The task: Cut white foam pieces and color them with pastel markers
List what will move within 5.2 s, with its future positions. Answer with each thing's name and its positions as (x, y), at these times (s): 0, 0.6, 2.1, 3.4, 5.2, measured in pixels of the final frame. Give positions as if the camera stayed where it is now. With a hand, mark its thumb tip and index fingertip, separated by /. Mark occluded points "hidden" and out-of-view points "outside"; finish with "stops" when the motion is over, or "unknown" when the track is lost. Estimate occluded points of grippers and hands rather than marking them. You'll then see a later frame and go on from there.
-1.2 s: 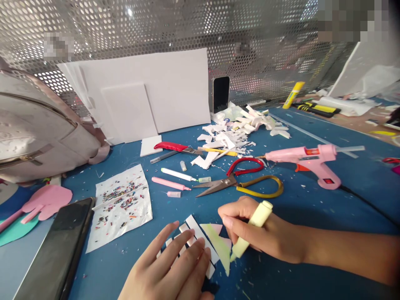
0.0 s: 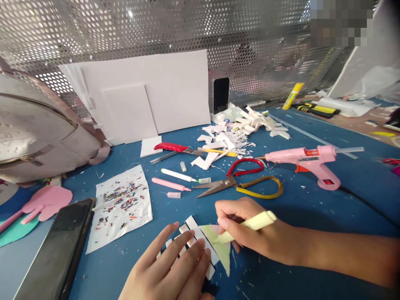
pastel yellow marker: (246, 227) (250, 232) (242, 225) (237, 194) (209, 171)
left hand: (209, 296)/(207, 256) (210, 296)/(207, 256) (209, 295)/(208, 256) (209, 291)/(212, 262) (194, 267)/(199, 232)
right hand: (217, 223)/(233, 238) (217, 227)/(240, 246) (215, 229)/(228, 235) (224, 203)/(250, 197) unknown

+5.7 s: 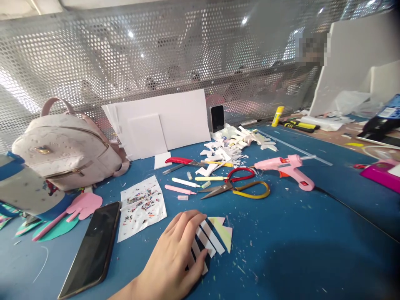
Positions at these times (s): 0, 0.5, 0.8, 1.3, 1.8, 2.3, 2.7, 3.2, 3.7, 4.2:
pastel pink marker: (180, 190) (180, 190) (180, 190) (179, 190) (197, 170) (228, 191) (223, 199) (221, 202) (219, 203) (213, 199)
left hand: (201, 248)/(208, 220) (194, 249)/(211, 239) (208, 265)/(219, 261) unknown

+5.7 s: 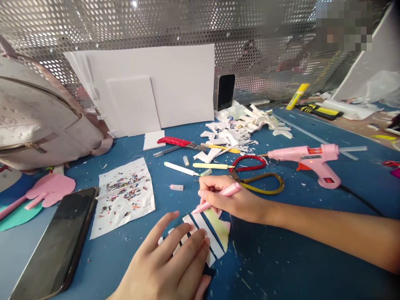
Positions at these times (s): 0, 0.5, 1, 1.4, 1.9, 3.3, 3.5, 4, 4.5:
pastel pink marker: (216, 199) (221, 197) (217, 197) (221, 198) (216, 198) (221, 195) (222, 197) (219, 191) (219, 193)
right hand: (197, 195)/(212, 203) (200, 190)/(217, 208) (199, 193)/(211, 207) (199, 190)/(213, 210) (199, 190)/(211, 210) (201, 182)/(213, 209) stops

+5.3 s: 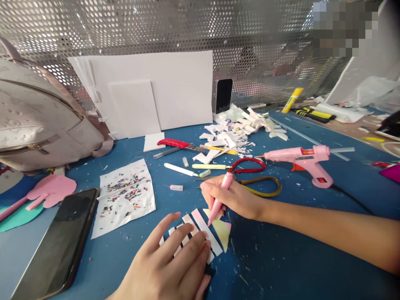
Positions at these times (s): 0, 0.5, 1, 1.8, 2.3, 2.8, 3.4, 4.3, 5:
pastel pink marker: (220, 198) (220, 194) (202, 162) (178, 179) stops
white marker with green ends: (181, 170) (181, 170) (181, 170) (180, 171) (222, 183) (220, 195) (218, 197) stops
left hand: (208, 263)/(211, 248) (207, 264)/(209, 248) (210, 272)/(213, 251) (208, 281)/(214, 257) (210, 278)/(214, 253) (207, 271)/(209, 249) (207, 266)/(210, 249) (210, 267)/(210, 249) (211, 271)/(211, 249)
right hand: (199, 186)/(214, 212) (201, 180)/(212, 207) (195, 169)/(193, 174) (188, 174)/(188, 171) (201, 172)/(209, 188) (198, 208)/(198, 204) (198, 195)/(211, 206) (199, 193)/(212, 210) (198, 196)/(213, 211)

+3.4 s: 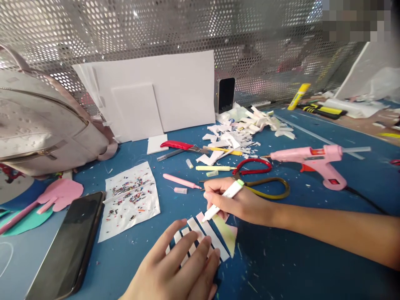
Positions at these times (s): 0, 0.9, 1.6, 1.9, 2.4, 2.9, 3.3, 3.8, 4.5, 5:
left hand: (214, 273)/(216, 255) (216, 274)/(216, 255) (218, 278)/(218, 255) (216, 279)/(216, 258) (216, 280)/(217, 261) (216, 279)/(218, 258) (217, 280)/(216, 258) stops
right hand: (203, 199)/(216, 209) (204, 197)/(217, 214) (202, 200)/(218, 215) (202, 201)/(216, 215) (203, 200)/(216, 218) (202, 205)/(219, 219) (202, 201)/(218, 219) (203, 198)/(219, 218) (201, 206)/(217, 220) (202, 202)/(220, 216)

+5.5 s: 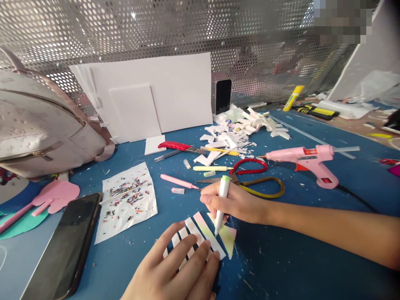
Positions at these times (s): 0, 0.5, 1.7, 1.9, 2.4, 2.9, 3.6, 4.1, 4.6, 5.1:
white marker with green ends: (221, 205) (219, 205) (221, 207) (220, 207) (220, 185) (229, 207) (221, 190) (186, 170) (180, 177) (180, 177)
left hand: (213, 284)/(215, 256) (215, 284)/(214, 258) (212, 279)/(216, 256) (211, 277)/(215, 255) (210, 281)/(216, 258) (206, 272)/(217, 256) (216, 289)/(217, 254) (215, 292)/(219, 260) (212, 293)/(219, 263) (213, 297)/(220, 264)
right hand: (198, 203)/(217, 218) (198, 208)/(217, 217) (199, 208)/(219, 219) (200, 209)/(220, 221) (208, 188)/(198, 187) (207, 196)/(224, 216) (207, 187)/(207, 194) (183, 178)/(201, 178) (210, 150)/(210, 151) (220, 151)/(220, 145)

